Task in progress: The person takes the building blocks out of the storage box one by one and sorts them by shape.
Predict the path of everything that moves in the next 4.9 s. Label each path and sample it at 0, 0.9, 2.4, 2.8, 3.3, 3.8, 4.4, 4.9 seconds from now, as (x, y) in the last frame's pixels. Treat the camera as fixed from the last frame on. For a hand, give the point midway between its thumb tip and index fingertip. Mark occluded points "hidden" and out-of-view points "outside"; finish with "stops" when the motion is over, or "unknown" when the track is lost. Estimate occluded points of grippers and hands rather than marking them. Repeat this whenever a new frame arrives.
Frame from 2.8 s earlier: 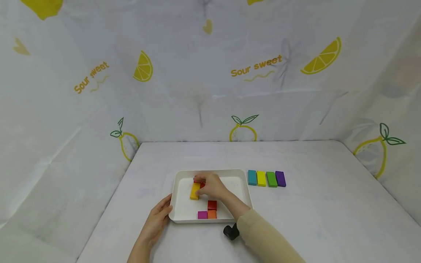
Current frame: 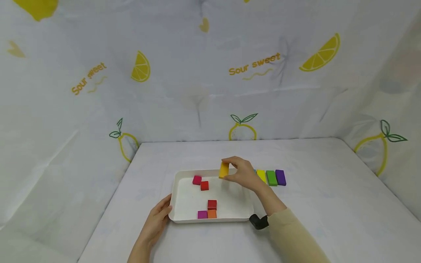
golden yellow rectangular block: (224, 170) (271, 167) (291, 178) stops
right hand: (227, 170) (275, 167) (296, 178) (295, 177) (293, 167) (269, 165) (227, 183) (217, 201)

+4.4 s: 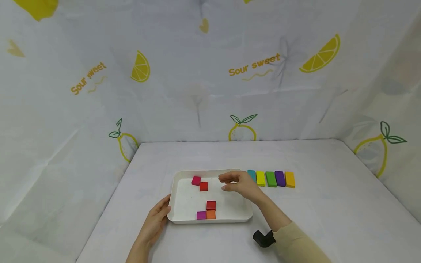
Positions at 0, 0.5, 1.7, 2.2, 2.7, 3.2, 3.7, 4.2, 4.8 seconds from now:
red square block: (211, 205) (211, 205) (210, 206) (211, 204) (228, 187) (252, 181) (253, 188) (253, 194) (253, 194)
right hand: (225, 183) (215, 202) (215, 206) (216, 203) (234, 187) (258, 181) (259, 188) (258, 193) (258, 195)

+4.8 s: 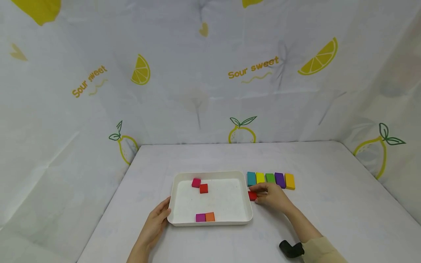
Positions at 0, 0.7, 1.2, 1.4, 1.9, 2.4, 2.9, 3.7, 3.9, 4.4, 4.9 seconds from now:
orange square block: (210, 217) (210, 217) (210, 217) (210, 217) (210, 217) (209, 216) (209, 216) (213, 209) (222, 202) (247, 187) (260, 187)
right hand: (258, 196) (255, 187) (227, 202) (220, 208) (215, 216) (215, 216) (213, 216) (218, 208) (226, 202) (252, 187) (265, 187)

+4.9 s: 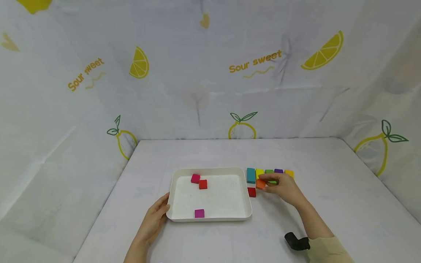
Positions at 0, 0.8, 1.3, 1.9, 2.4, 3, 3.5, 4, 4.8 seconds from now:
orange square block: (261, 184) (262, 192) stops
right hand: (265, 184) (267, 192) (267, 193) (267, 182) (237, 189) (209, 208) (204, 213) stops

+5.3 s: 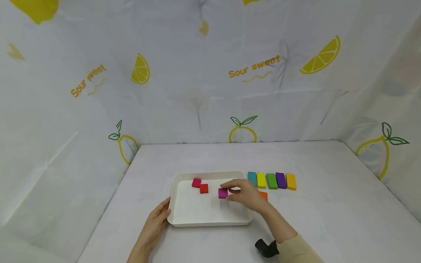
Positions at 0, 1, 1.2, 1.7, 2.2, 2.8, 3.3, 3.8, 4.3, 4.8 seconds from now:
magenta square block: (223, 194) (270, 189) (273, 193) (273, 197) stops
right hand: (228, 194) (276, 189) (278, 193) (279, 198) (279, 198) (256, 182) (230, 181) (212, 182) (208, 186) (209, 188)

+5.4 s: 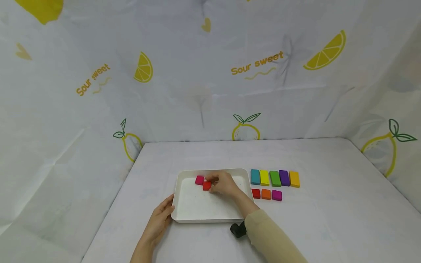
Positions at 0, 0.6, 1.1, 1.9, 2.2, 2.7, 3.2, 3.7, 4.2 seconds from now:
red square block: (207, 186) (208, 186) (217, 173) (262, 172) (276, 180) (287, 192) (287, 195) stops
right hand: (212, 186) (213, 185) (223, 173) (268, 172) (282, 180) (293, 192) (292, 196) (292, 196) (282, 181)

